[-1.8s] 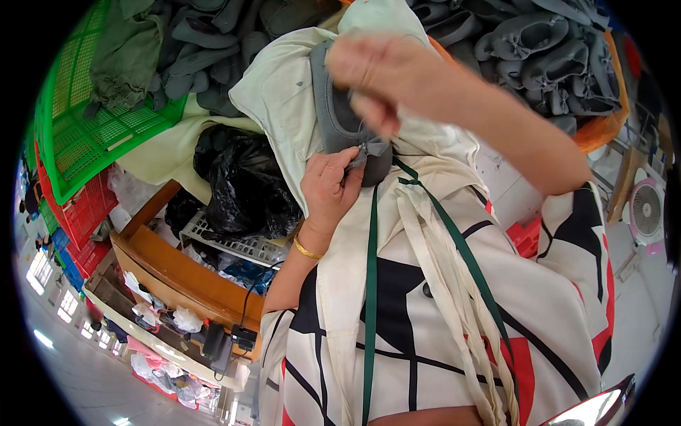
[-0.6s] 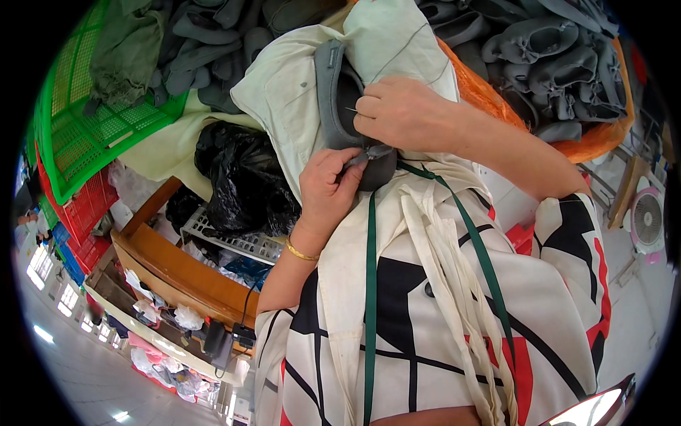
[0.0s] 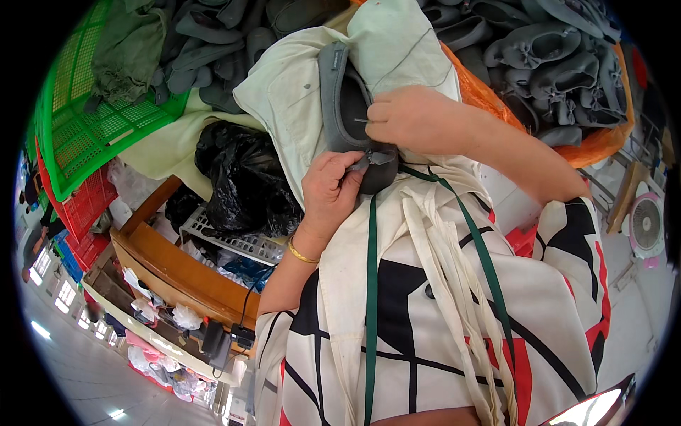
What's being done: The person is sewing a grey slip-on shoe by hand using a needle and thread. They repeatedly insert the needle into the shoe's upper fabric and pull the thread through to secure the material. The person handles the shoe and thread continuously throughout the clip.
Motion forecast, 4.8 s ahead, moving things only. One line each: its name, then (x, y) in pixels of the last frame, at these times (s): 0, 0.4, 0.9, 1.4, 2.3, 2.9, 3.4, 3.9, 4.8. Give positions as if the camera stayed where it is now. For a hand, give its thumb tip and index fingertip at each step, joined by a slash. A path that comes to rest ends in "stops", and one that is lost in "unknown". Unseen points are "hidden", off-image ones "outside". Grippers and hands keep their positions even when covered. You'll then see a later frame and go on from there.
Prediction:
grey slip-on shoe: (349, 117) (351, 117) (347, 118) (335, 114) (304, 105) (304, 152) (300, 146) (298, 141) (307, 143)
sewing needle with thread: (361, 120) (361, 125) (356, 103) (346, 101) (427, 49) hidden hidden (297, 97) (297, 98)
left hand: (360, 169)/(360, 155) (360, 170)/(361, 156) (365, 168)/(361, 159) (363, 168)/(361, 157) (278, 154)/(274, 145) (276, 83)/(271, 69) (291, 123)/(276, 126) (291, 133)/(280, 124) (282, 103)/(285, 113)
right hand: (393, 137)/(384, 131) (391, 144)/(391, 139) (377, 129)/(378, 123) (336, 97)/(349, 120) (435, 46)/(435, 41) (478, 60)/(480, 55) (297, 114)/(294, 96) (308, 127)/(299, 115) (318, 45)/(315, 78)

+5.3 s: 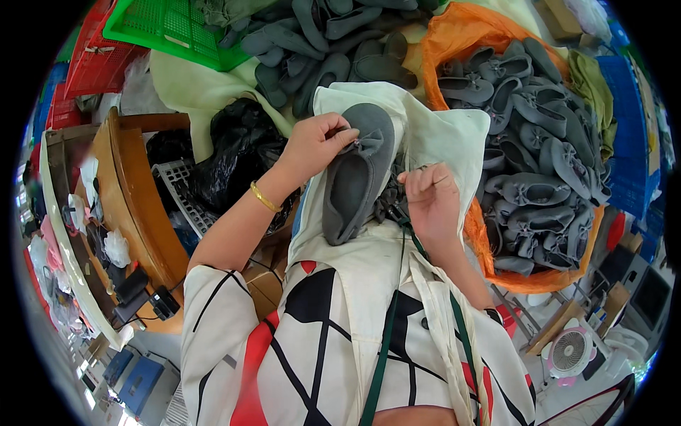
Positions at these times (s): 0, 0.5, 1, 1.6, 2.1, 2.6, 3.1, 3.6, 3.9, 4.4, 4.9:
sewing needle with thread: (404, 173) (446, 193) (451, 167) (355, 144) (355, 143) (351, 139) (349, 134) (346, 129) (345, 125) hidden hidden
left hand: (353, 136)/(347, 134) (343, 134)/(341, 124) (364, 136)/(329, 128) (344, 131)/(342, 131) (344, 132)/(341, 136) (343, 128)/(343, 134) (341, 127)/(344, 131) (340, 130)/(343, 134) (343, 132)/(344, 137) (342, 130)/(341, 135) (322, 125)/(321, 145)
right hand: (439, 167)/(429, 189) (449, 199)/(449, 199) (462, 167)/(459, 159) (362, 155)/(361, 154) (362, 151)/(364, 147) (364, 149)/(365, 147) (362, 149)/(362, 145) (356, 130)/(361, 130) (357, 115)/(361, 119) (569, 156)/(568, 154) (426, 140)/(422, 123)

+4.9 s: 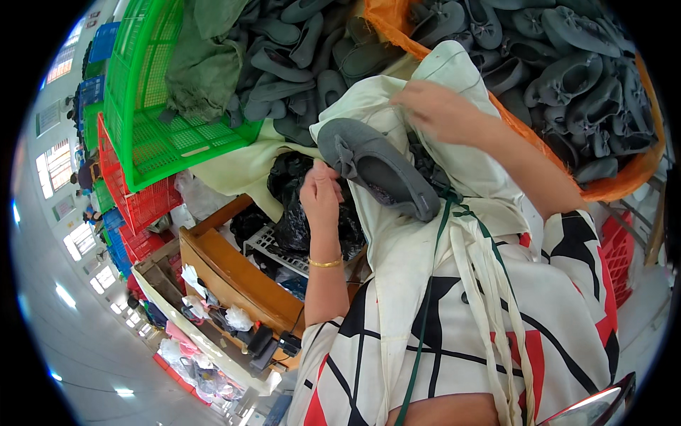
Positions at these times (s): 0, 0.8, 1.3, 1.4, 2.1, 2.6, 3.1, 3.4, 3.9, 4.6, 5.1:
grey slip-on shoe: (378, 168) (379, 169) (384, 176) (381, 174) (408, 200) (411, 196) (412, 196) (408, 197) (412, 195) stops
sewing needle with thread: hidden hidden (342, 99) (347, 97) (415, 151) (457, 159) (435, 168) (411, 163) (439, 141) (584, 117) (614, 136)
left hand: (325, 161)/(339, 173) (357, 163)/(341, 144) (358, 157)/(340, 143) (354, 155)/(341, 141) (403, 168)/(409, 150) (424, 168)/(416, 176) (408, 164)/(405, 171) (411, 172)/(409, 176) (405, 169)/(404, 173) (418, 168)/(409, 151) (417, 163)/(412, 156)
right hand: (416, 111)/(399, 101) (398, 130)/(412, 130) (338, 92)/(343, 116) (343, 92)/(358, 117) (422, 139)/(420, 153) (468, 166)/(472, 157) (455, 166)/(449, 157) (427, 163)/(425, 159) (452, 130)/(449, 135) (602, 120)/(599, 123) (631, 141)/(628, 142)

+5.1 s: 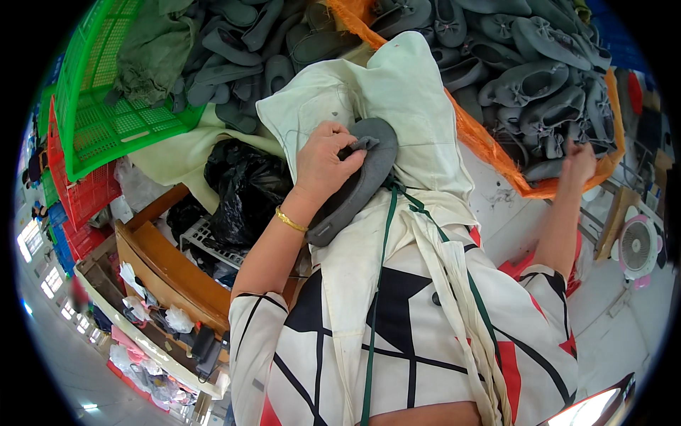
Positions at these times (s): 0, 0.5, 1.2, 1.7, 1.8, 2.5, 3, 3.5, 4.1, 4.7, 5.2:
sewing needle with thread: (569, 141) (407, 148) (368, 160) (353, 159) (393, 149) (579, 121) (620, 117) (480, 91) (395, 143) hidden hidden
small thread snips on green strap: hidden hidden hidden hidden hidden hidden (390, 180) (390, 180) (388, 172) (385, 163) (371, 153)
left hand: (363, 152)/(358, 144) (353, 143)/(344, 143) (358, 164)/(357, 171) (355, 161)/(357, 162) (360, 166)/(359, 164) (365, 160)/(363, 158) (364, 154)/(362, 154) (357, 141)/(354, 144) (361, 138)/(360, 140) stops
right hand: (587, 147)/(583, 148) (423, 149)/(424, 139) (388, 162)/(386, 158) (365, 163)/(363, 158) (366, 158)/(364, 155) (598, 137)/(593, 137) (640, 123)/(637, 125) (493, 92)/(490, 85) (382, 184)/(405, 173) (393, 168)/(394, 155) (381, 156)/(387, 146)

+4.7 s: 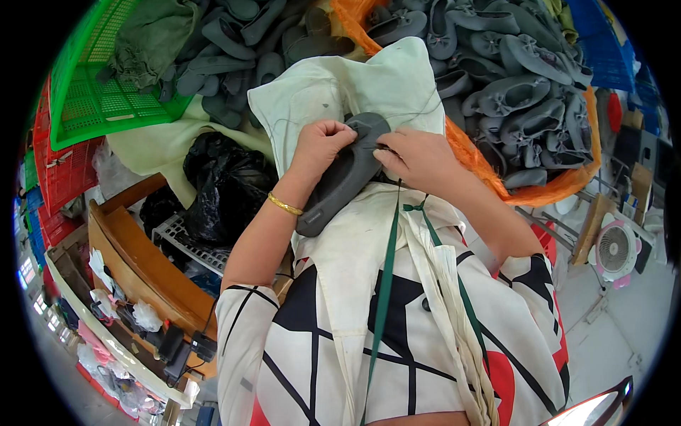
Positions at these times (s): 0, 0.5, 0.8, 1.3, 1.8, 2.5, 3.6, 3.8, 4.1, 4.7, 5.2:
grey slip-on shoe: (344, 176) (342, 175) (342, 175) (351, 172) (355, 161) (330, 133) hidden hidden hidden hidden hidden
sewing needle with thread: hidden hidden hidden hidden (442, 103) hidden (410, 112) (383, 115) (358, 119) (367, 127) (347, 172)
small thread snips on green strap: (381, 148) (369, 139) (367, 139) (386, 163) (380, 149) stops
small grey fabric bow: hidden hidden hidden hidden hidden hidden hidden (327, 135) (338, 137) (343, 161) (343, 179)
left hand: (354, 132)/(353, 134) (352, 132)/(352, 135) (352, 132)/(352, 135) (358, 164)/(358, 157) (356, 146)/(362, 152) (346, 152)/(345, 145) (344, 147)/(338, 145) (318, 127)/(313, 133) (320, 131)/(319, 124) (331, 169)/(329, 157) (337, 184)/(334, 169)
right hand: (385, 159)/(386, 148) (373, 147)/(378, 139) (371, 152)/(375, 142) (397, 153)/(399, 147) (446, 116)/(442, 114) (380, 127)/(390, 126) (414, 111)/(408, 114) (386, 124)/(386, 117) (356, 130)/(358, 125) (371, 137)/(366, 136) (368, 173)/(359, 170)

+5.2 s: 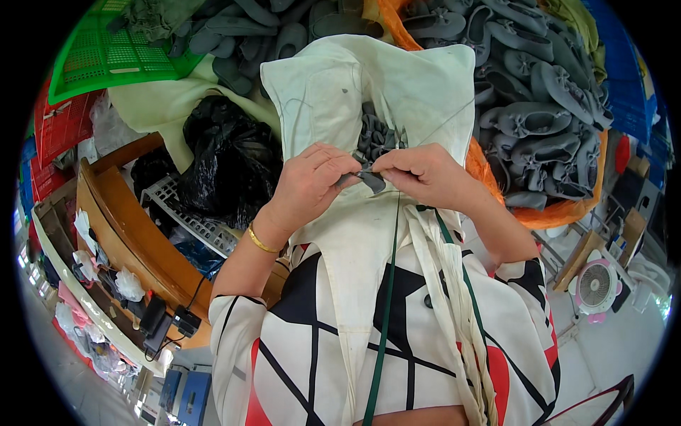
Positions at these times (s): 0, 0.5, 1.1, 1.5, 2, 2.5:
small grey fabric bow: (363, 177) (364, 179) (365, 188) (367, 187) (368, 196) (366, 197)
left hand: (355, 180)/(356, 166) (357, 184)/(358, 167) (364, 191)/(362, 177) (368, 194)/(365, 183) (377, 203)/(373, 192) (376, 203)/(375, 192)
right hand: (389, 175)/(380, 170) (387, 178)/(375, 173) (379, 184)/(376, 185) (380, 176)/(377, 173) (385, 189)/(373, 164) (384, 192)/(367, 165)

